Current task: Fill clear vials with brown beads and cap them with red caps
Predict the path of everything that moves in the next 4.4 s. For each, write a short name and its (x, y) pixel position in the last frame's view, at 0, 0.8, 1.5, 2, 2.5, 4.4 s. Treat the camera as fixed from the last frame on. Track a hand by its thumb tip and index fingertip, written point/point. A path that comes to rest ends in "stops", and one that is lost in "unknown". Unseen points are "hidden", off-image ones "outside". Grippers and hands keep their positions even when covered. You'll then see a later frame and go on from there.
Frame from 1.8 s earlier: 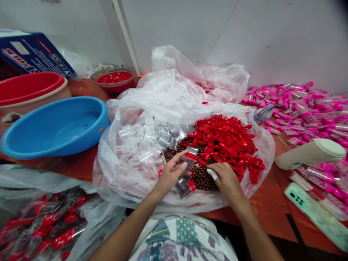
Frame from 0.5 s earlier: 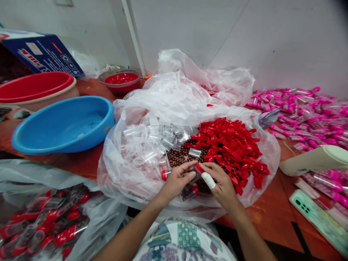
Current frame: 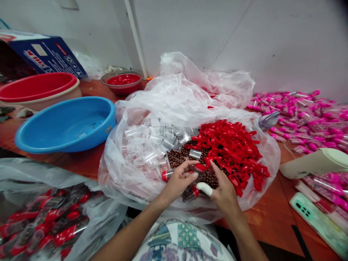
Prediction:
clear vial of brown beads: (198, 175) (195, 183) (185, 189) (188, 184) (135, 189) hidden
red cap: (201, 167) (196, 173) (184, 179) (188, 175) (133, 178) hidden
red-capped vial of beads: (167, 175) (167, 175) (174, 178) (169, 179) (79, 203) hidden
left hand: (199, 175)/(199, 164) (193, 165)/(199, 160) (180, 191)/(180, 171) (187, 198)/(187, 183) (120, 209)/(122, 175) unknown
right hand: (202, 183)/(208, 163) (195, 190)/(199, 167) (200, 195)/(183, 182) (204, 194)/(188, 179) (160, 183)/(139, 180) (222, 187)/(212, 177)

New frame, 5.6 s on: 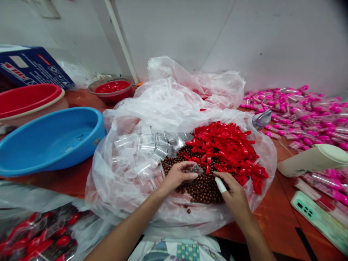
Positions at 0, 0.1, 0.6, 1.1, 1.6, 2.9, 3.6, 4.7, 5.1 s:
clear vial of brown beads: (195, 170) (191, 172) (182, 179) (187, 180) (187, 184) (186, 194) (178, 202) stops
red cap: hidden hidden (193, 166) (196, 170) (189, 175) (189, 182) (181, 191) stops
clear vial of brown beads: hidden hidden hidden hidden hidden hidden hidden (191, 175) (183, 165)
left hand: (197, 176)/(196, 165) (193, 177)/(192, 167) (177, 180)/(179, 171) (179, 183)/(181, 172) (182, 185)/(184, 175) (180, 176)/(192, 174) (174, 162)/(179, 154) (192, 175)/(194, 167) (182, 163)/(181, 161)
right hand: (222, 184)/(213, 174) (218, 180)/(210, 171) (200, 168)/(196, 165) (196, 178)/(193, 167) (200, 190)/(189, 177) (186, 205)/(191, 175) (181, 212)/(181, 184) (218, 178)/(216, 173) (219, 180)/(217, 175)

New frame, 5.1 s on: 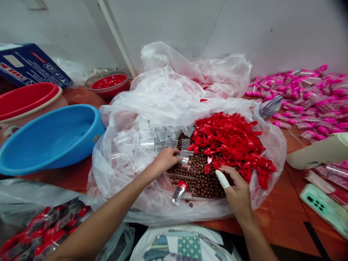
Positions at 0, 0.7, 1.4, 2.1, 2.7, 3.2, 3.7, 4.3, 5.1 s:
clear vial of brown beads: (183, 159) (202, 154) (194, 173) (191, 175) (190, 176) (191, 177) (189, 179) (186, 184) (189, 193)
red cap: hidden (231, 168) (205, 168) (201, 172) (199, 172) (198, 170) (197, 173) (195, 175) (191, 182)
left hand: (182, 158)/(182, 155) (205, 167)/(204, 166) (193, 176)/(193, 166) (189, 178)/(190, 168) (191, 181)/(191, 170) (192, 182)/(191, 172) (193, 185)/(190, 176) (186, 169)/(192, 170) (188, 175)/(197, 172)
right hand: (220, 175)/(219, 169) (230, 174)/(235, 161) (209, 176)/(207, 163) (206, 181)/(204, 165) (201, 182)/(198, 167) (198, 188)/(200, 169) (196, 191)/(198, 173) (202, 188)/(204, 180) (191, 197)/(192, 177)

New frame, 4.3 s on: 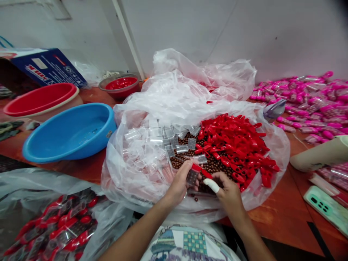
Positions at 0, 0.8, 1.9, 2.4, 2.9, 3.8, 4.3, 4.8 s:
clear vial of brown beads: (192, 177) (193, 186) (193, 189) (181, 181) stops
red cap: (200, 170) (196, 176) (195, 179) (170, 180) stops
clear vial of brown beads: (200, 159) (200, 159) (200, 159) (200, 160) (192, 160) (208, 161) (206, 161) (195, 163)
red cap: hidden hidden hidden hidden hidden (224, 152) (223, 161) (212, 160)
left hand: (192, 163)/(198, 165) (195, 169)/(202, 167) (195, 170)/(202, 169) (201, 160)/(203, 156) (193, 160)/(195, 155) (212, 163)/(214, 158) (211, 164)/(211, 158) (196, 167)/(197, 159)
right hand: (207, 182)/(209, 175) (197, 190)/(198, 171) (195, 192)/(195, 174) (204, 185)/(198, 173) (217, 166)/(205, 156) (232, 160)/(221, 149) (228, 163)/(224, 157) (217, 166)/(214, 159)

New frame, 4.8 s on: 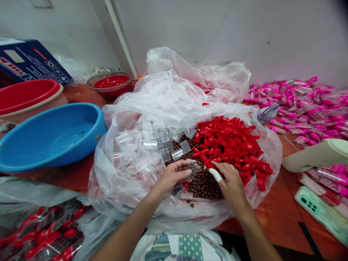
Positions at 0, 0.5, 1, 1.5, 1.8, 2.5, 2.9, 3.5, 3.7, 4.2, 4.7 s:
clear vial of brown beads: (192, 169) (197, 177) (195, 184) (189, 188) (191, 189) (179, 200) stops
red cap: (209, 165) (202, 171) (197, 174) (197, 176) (194, 178) (180, 188) stops
clear vial of brown beads: hidden hidden (177, 156) (177, 156) (177, 156) (180, 160) (181, 162) (187, 161) (194, 162) (202, 157) (204, 171)
red cap: hidden hidden hidden hidden hidden hidden hidden hidden (232, 163) (230, 171) (221, 170)
left hand: (193, 173)/(194, 164) (199, 181)/(199, 172) (193, 169)/(199, 173) (188, 169)/(196, 165) (185, 167)/(200, 171) (182, 159)/(187, 154) (178, 163)/(187, 158) (189, 159)/(186, 155) (197, 162)/(193, 158) (208, 166)/(202, 164) (204, 171)/(205, 167)
right hand: (214, 171)/(211, 163) (204, 186)/(202, 168) (198, 190)/(199, 171) (206, 185)/(204, 177) (193, 199)/(196, 172) (183, 205)/(184, 180) (203, 172)/(195, 160) (221, 159)/(221, 152) (227, 167)/(231, 156) (233, 173)/(234, 163) (223, 173)/(222, 162)

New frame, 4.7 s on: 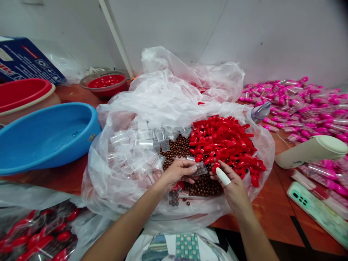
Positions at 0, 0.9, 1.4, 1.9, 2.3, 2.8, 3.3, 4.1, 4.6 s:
clear vial of brown beads: (199, 170) (195, 179) (195, 178) (196, 175) (198, 176) (199, 175) (196, 174) (192, 175) (189, 177)
red cap: (216, 168) (208, 170) (202, 169) (202, 166) (203, 168) (205, 168) (202, 167) (196, 166) (194, 170)
left hand: (198, 170)/(200, 165) (193, 183)/(195, 173) (193, 181)/(196, 171) (194, 181)/(196, 170) (195, 181)/(197, 169) (193, 180)/(196, 168) (194, 180)/(194, 168) (191, 178)/(189, 172) (186, 177)/(186, 170)
right hand: (217, 170)/(216, 160) (207, 177)/(207, 164) (206, 179)/(205, 165) (199, 184)/(204, 163) (207, 175)/(206, 165) (207, 177)/(209, 167) (194, 183)/(202, 162) (194, 187)/(203, 160) (208, 174)/(200, 169)

